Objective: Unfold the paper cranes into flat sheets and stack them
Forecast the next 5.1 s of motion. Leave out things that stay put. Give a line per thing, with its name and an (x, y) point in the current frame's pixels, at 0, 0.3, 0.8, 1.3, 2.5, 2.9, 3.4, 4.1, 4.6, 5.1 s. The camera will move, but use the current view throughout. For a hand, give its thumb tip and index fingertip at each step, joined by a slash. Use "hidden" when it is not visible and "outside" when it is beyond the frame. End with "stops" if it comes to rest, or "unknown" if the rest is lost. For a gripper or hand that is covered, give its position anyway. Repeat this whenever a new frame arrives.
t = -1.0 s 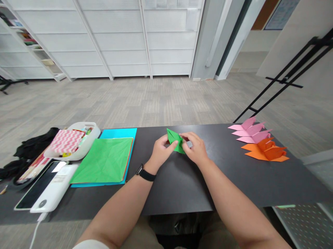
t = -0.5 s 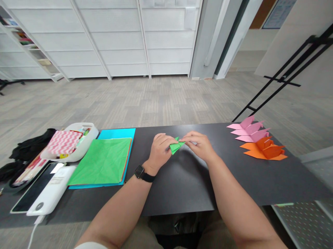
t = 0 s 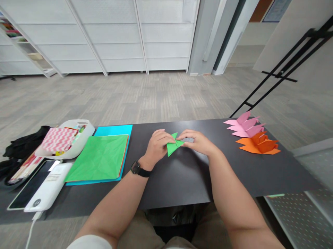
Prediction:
green origami paper: (174, 145) (175, 147) (175, 146) (176, 147) (177, 139) (178, 139) (179, 136) (177, 136) stops
left hand: (175, 143)/(175, 144) (177, 145)/(176, 146) (177, 146)/(178, 147) (178, 147)/(178, 147) (179, 144)/(174, 138) (176, 139)/(171, 135) (175, 139)/(170, 135) (172, 135)/(173, 135) (175, 138)/(171, 128) (177, 141)/(175, 131)
right hand: (181, 145)/(176, 142) (182, 148)/(179, 144) (182, 147)/(180, 144) (183, 150)/(178, 143) (183, 139)/(183, 137) (179, 138)/(182, 135) (181, 134)/(182, 129) (184, 135)/(184, 136) (179, 136)/(178, 130) (180, 136)/(181, 136)

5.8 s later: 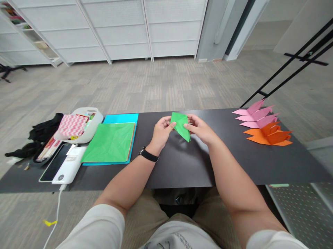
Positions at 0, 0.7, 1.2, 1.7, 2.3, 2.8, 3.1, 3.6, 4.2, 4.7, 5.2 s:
green origami paper: (181, 125) (180, 115) (176, 118) (177, 120) (176, 121) (192, 116) (196, 120) (196, 123) (184, 126) (179, 123) (180, 119)
left hand: (177, 122)/(173, 119) (183, 127)/(179, 123) (181, 126)/(179, 124) (181, 127)/(180, 123) (177, 127)/(179, 126) (173, 122)/(173, 127) (173, 125)/(173, 129) (180, 127)/(174, 120) (172, 122)/(171, 124) (169, 120)/(166, 124) (165, 116)/(163, 119)
right hand: (183, 126)/(183, 121) (181, 124)/(180, 117) (182, 123)/(181, 120) (185, 123)/(181, 120) (183, 125)/(181, 122) (207, 109)/(209, 107) (215, 107)/(216, 105) (211, 108)/(212, 106) (208, 107)/(211, 107) (184, 126)/(191, 128) (196, 117)/(201, 122)

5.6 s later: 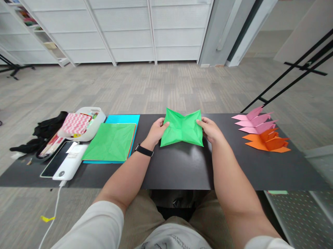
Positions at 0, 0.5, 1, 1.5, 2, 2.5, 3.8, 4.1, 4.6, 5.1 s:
green origami paper: (182, 128) (186, 128) (185, 132) (186, 131) (191, 122) (196, 121) (178, 151) stops
left hand: (171, 123)/(170, 121) (171, 123)/(170, 120) (167, 119)/(166, 119) (161, 114)/(164, 119) (172, 122)/(171, 118) (179, 136)/(178, 131) (174, 154)/(173, 139) (172, 155)/(172, 140) (169, 155)/(164, 136) (169, 155)/(164, 135)
right hand: (194, 122)/(196, 121) (198, 120)/(201, 121) (195, 120)/(198, 121) (196, 119)/(199, 121) (205, 114)/(207, 117) (211, 113)/(213, 116) (197, 152)/(189, 145) (184, 153)/(185, 138) (185, 155)/(187, 136) (189, 144)/(191, 132)

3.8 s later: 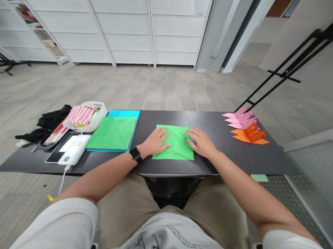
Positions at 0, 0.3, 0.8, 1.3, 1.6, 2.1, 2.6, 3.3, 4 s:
left hand: (170, 145)/(169, 132) (168, 146)/(169, 133) (165, 145)/(162, 129) (166, 145)/(161, 128) (160, 136)/(153, 122) (178, 146)/(177, 131) (178, 151)/(179, 134) (170, 157)/(173, 138) (155, 149)/(158, 133)
right hand: (190, 142)/(183, 137) (179, 144)/(180, 132) (180, 146)/(183, 130) (183, 136)/(186, 126) unknown

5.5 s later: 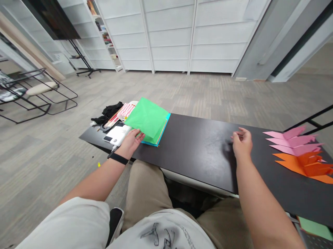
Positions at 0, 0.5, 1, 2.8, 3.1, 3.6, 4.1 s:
green origami paper: (148, 120) (148, 129) (149, 128) (146, 129) stops
orange paper crane: (310, 170) (310, 170) (310, 170) (302, 168) (307, 175) (196, 134) (194, 135)
left hand: (141, 130)/(137, 130) (139, 136)/(138, 139) (151, 138)/(151, 133) (196, 129)/(198, 130) (197, 130)/(199, 131) (197, 125)/(197, 123) (199, 125)/(197, 126)

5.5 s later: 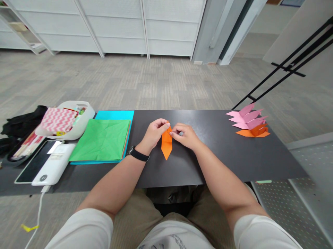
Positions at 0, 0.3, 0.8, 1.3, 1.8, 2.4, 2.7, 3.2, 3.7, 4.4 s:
orange paper crane: (166, 142) (167, 144) (180, 123) (174, 129) (173, 125) (172, 124) (172, 124) stops
left hand: (170, 125)/(168, 126) (167, 122)/(166, 123) (173, 129)/(174, 120) (174, 129)/(174, 128) (174, 129)/(169, 119) (171, 126)/(170, 123) (171, 124)/(168, 125) (170, 123)/(168, 126) (169, 124)/(170, 124) (174, 128)/(172, 122)
right hand: (171, 133)/(173, 136) (171, 134)/(174, 138) (184, 118)/(184, 123) (177, 123)/(178, 125) (180, 121)/(179, 121) (171, 130)/(174, 126) (171, 129)/(174, 124) (175, 125)/(176, 120) (176, 127)/(173, 121) (174, 127)/(174, 124)

